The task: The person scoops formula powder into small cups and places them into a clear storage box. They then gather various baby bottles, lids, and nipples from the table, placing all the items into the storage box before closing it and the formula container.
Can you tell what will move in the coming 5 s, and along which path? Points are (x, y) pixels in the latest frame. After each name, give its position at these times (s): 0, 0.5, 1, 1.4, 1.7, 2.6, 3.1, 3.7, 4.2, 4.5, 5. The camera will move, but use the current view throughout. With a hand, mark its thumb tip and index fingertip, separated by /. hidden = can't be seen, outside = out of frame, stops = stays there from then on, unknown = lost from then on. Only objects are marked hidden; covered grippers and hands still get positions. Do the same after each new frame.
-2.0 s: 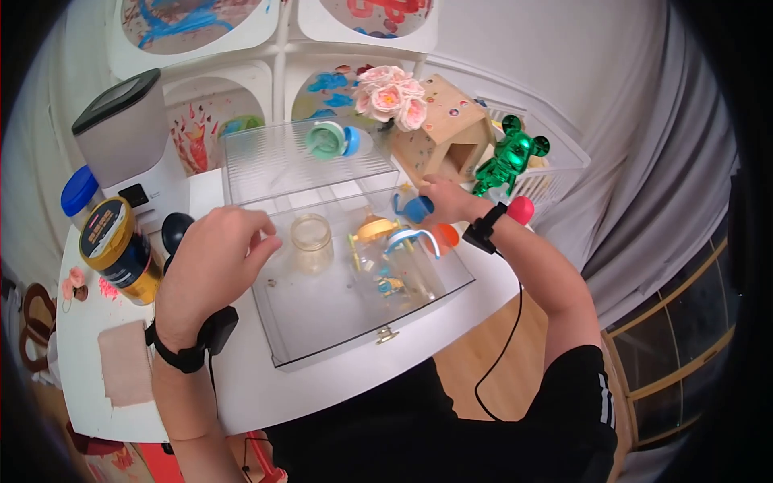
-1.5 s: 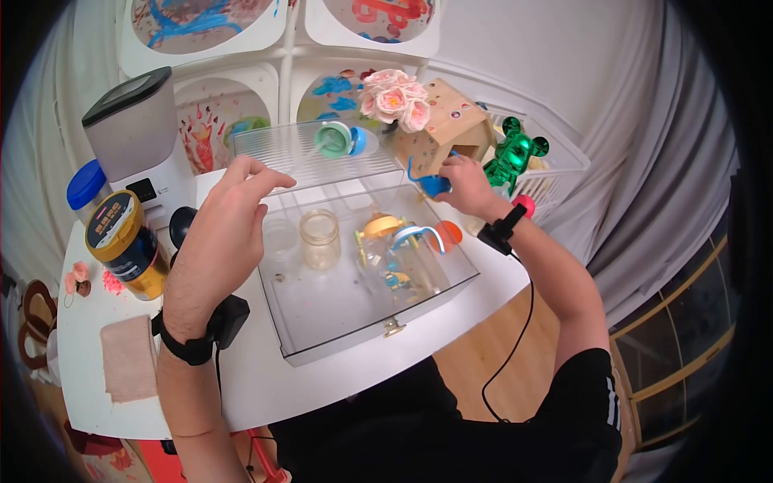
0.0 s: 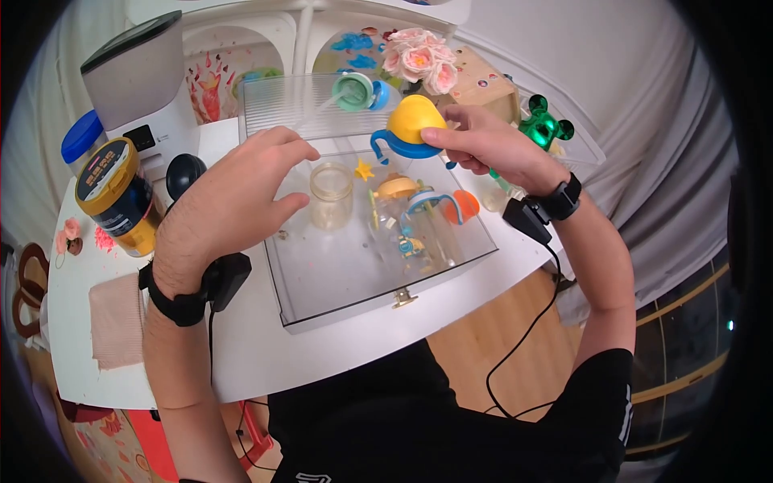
yellow bottle lid with blue handles: (414, 129) (388, 151) (374, 181) (370, 179) (369, 181) (368, 191) stops
clear plain baby bottle: (495, 194) (495, 194) (495, 194) (495, 194) (495, 194) (495, 194) (495, 194) (495, 194) (495, 194) (495, 194) (494, 128)
light blue bottle collar with nipple: hidden (518, 174) (518, 174) (518, 174) (518, 174) (518, 174) (518, 174) (518, 174) (518, 174) (515, 171) (522, 116)
left hand: (297, 199)/(309, 157) (295, 231)/(314, 187) (296, 238)/(313, 192) (295, 248)/(314, 203) (294, 249)/(314, 202) (299, 247)/(322, 200) (305, 253)/(323, 200) (308, 177)/(310, 168) (284, 161)/(315, 128) (286, 171)/(319, 121) (301, 164)/(318, 120)
right hand: (418, 127)/(433, 147) (394, 136)/(410, 178) (384, 192)/(392, 180) (387, 196)/(396, 179) (385, 195)/(383, 174) (428, 178)/(427, 155) (469, 156)/(467, 138) (476, 212)/(474, 185) (522, 177)/(532, 155) (511, 186)/(519, 158) (505, 144)/(527, 83)

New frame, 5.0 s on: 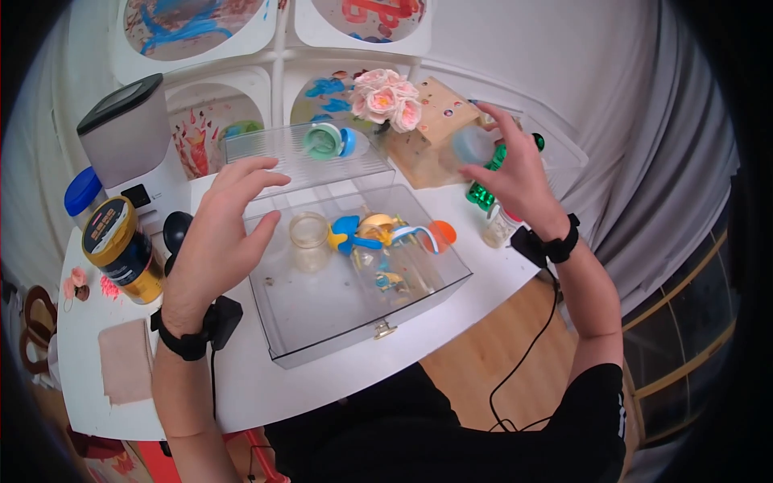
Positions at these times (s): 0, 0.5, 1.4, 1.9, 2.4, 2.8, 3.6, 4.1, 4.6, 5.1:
clear plain baby bottle: (454, 158) (252, 198) (256, 212) (250, 220) (255, 213) (253, 213) (247, 212) (248, 228) (241, 231) (296, 238)
light blue bottle collar with nipple: (472, 145) (282, 172) (294, 205) (288, 208) (290, 202) (290, 200) (286, 173) (296, 168) (307, 159) hidden
left hand: (272, 220)/(281, 181) (278, 213)/(260, 160) (258, 230)/(266, 183) (262, 239)/(262, 193) (257, 233)/(260, 186) (262, 232)/(260, 184) (269, 232)/(265, 188) (252, 197)/(267, 177) (244, 190)/(268, 179) (315, 231)/(297, 180)
right hand: (461, 174)/(473, 111) (289, 213)/(282, 117) (296, 235)/(287, 180) (298, 230)/(282, 184) (294, 227)/(287, 180) (293, 231)/(283, 178) (301, 196)/(282, 177) (304, 193)/(290, 171) (313, 182)/(303, 159) (326, 174)/(321, 153)

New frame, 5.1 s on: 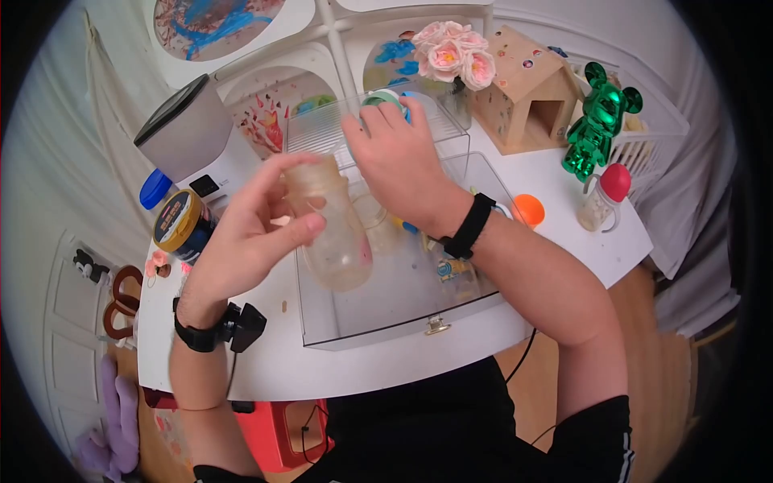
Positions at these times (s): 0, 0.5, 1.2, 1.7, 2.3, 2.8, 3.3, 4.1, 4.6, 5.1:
clear plain baby bottle: (330, 225) (337, 293) (343, 299) stops
light blue bottle collar with nipple: hidden hidden hidden (322, 152) (301, 137) (300, 146) stops
pink bottle cap: (616, 182) (616, 182) (616, 182) (616, 182) (616, 182) (616, 182) (607, 164) (579, 118) (361, 146) (394, 135)
clear baby bottle with white handles: (597, 209) (597, 209) (597, 209) (597, 209) (597, 209) (597, 209) (597, 209) (547, 147) (319, 167) (297, 172)
white bottle collar with nipple and straw: (608, 194) (608, 194) (608, 194) (608, 194) (608, 194) (608, 194) (597, 176) (564, 128) (338, 154) (334, 163)
left hand: (326, 224)/(317, 164) (343, 273)/(320, 266) (342, 270)/(329, 261) (343, 161)/(333, 131) (321, 142)/(301, 130) (273, 151)/(277, 176) (262, 184)/(275, 136) (308, 199)/(300, 156) (330, 204)/(300, 154) (290, 200)/(267, 157)
right hand: (369, 150)/(357, 128) (356, 162)/(346, 139) (351, 170)/(339, 145) (342, 169)/(335, 148) (354, 183)/(349, 172) (350, 185)/(349, 174) (520, 111)/(523, 88) (579, 158)/(570, 106) (361, 194)/(350, 128) (397, 154)/(377, 112)

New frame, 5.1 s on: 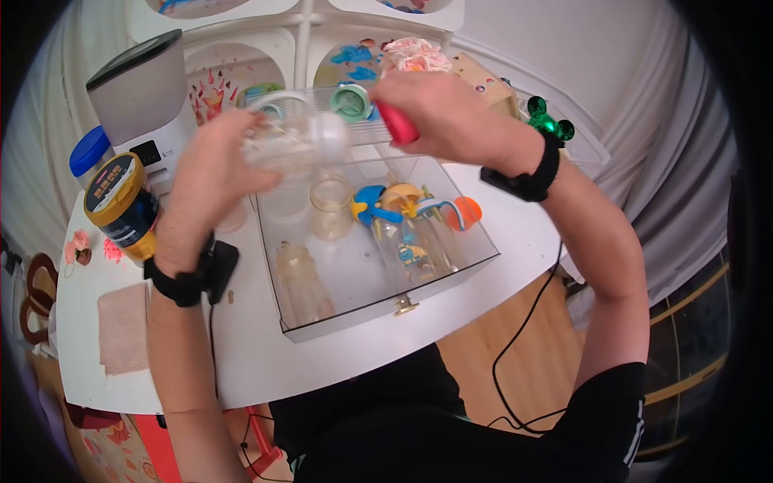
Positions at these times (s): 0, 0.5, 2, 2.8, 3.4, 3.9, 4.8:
pink bottle cap: (397, 122) (389, 106) hidden hidden (352, 121) stops
clear baby bottle with white handles: (280, 142) (203, 94) (281, 141) (289, 152) (290, 153) (283, 142) (339, 196)
white bottle collar with nipple and straw: (330, 138) (246, 51) (334, 137) (331, 134) (352, 148) (418, 115) (509, 139)
left hand: (272, 170)/(253, 120) (230, 119)/(196, 92) (264, 171)/(258, 113) (288, 197)/(260, 156) (289, 190)/(269, 125) (279, 173)/(257, 140) (330, 197)/(321, 178)
right hand: (392, 140)/(388, 98) (381, 129)/(379, 92) (316, 188)/(328, 134) (349, 137)/(326, 104) (337, 172)/(333, 140) (406, 147)/(403, 88) (487, 147)/(517, 126)

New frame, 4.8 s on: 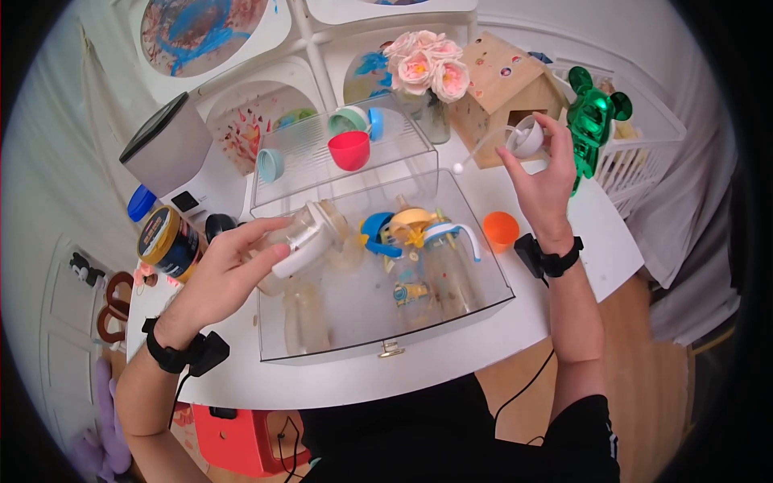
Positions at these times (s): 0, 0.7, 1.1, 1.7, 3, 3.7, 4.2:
clear baby bottle with white handles: (300, 245) (321, 288) (338, 298) (358, 309) stops
white bottle collar with nipple and straw: (525, 136) (531, 150) (529, 151) (529, 153) (525, 160) (345, 145) (260, 206)
left hand: (281, 251)/(288, 227) (311, 289)/(307, 262) (338, 299)/(334, 258) (358, 306)/(346, 274) (523, 180)/(515, 136) (351, 186)/(350, 125) (265, 239)/(265, 183)
right hand: (503, 150)/(535, 116) (511, 161)/(539, 130) (509, 164)/(538, 131) (507, 164)/(535, 131) (506, 175)/(539, 140) (525, 163)/(541, 130) (519, 161)/(531, 131)

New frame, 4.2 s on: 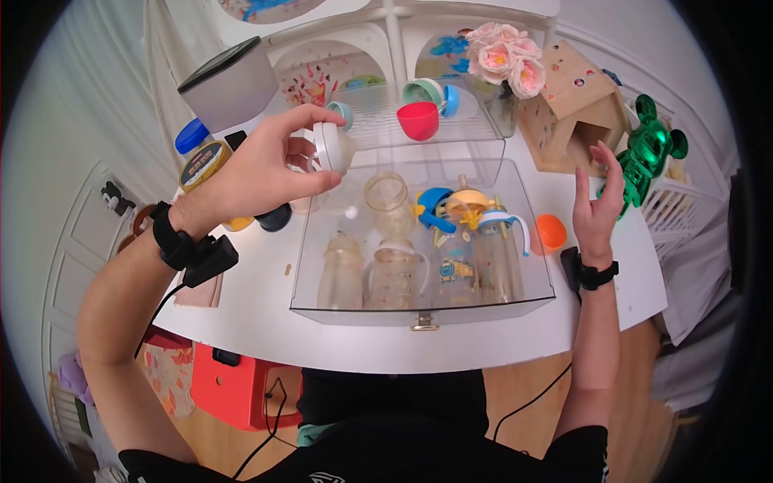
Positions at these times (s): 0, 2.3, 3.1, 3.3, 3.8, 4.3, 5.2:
white bottle collar with nipple and straw: (333, 149) hidden hidden (375, 232) hidden hidden hidden
orange bottle cap: (548, 233) (548, 233) (548, 233) (546, 231) (568, 168) (557, 158) (412, 238)
left hand: (330, 182)/(340, 129) (363, 255)/(373, 218) (377, 225)/(366, 222) (366, 195)/(351, 194) (504, 171)/(488, 146) (550, 202)/(541, 143) (400, 250)/(419, 218)

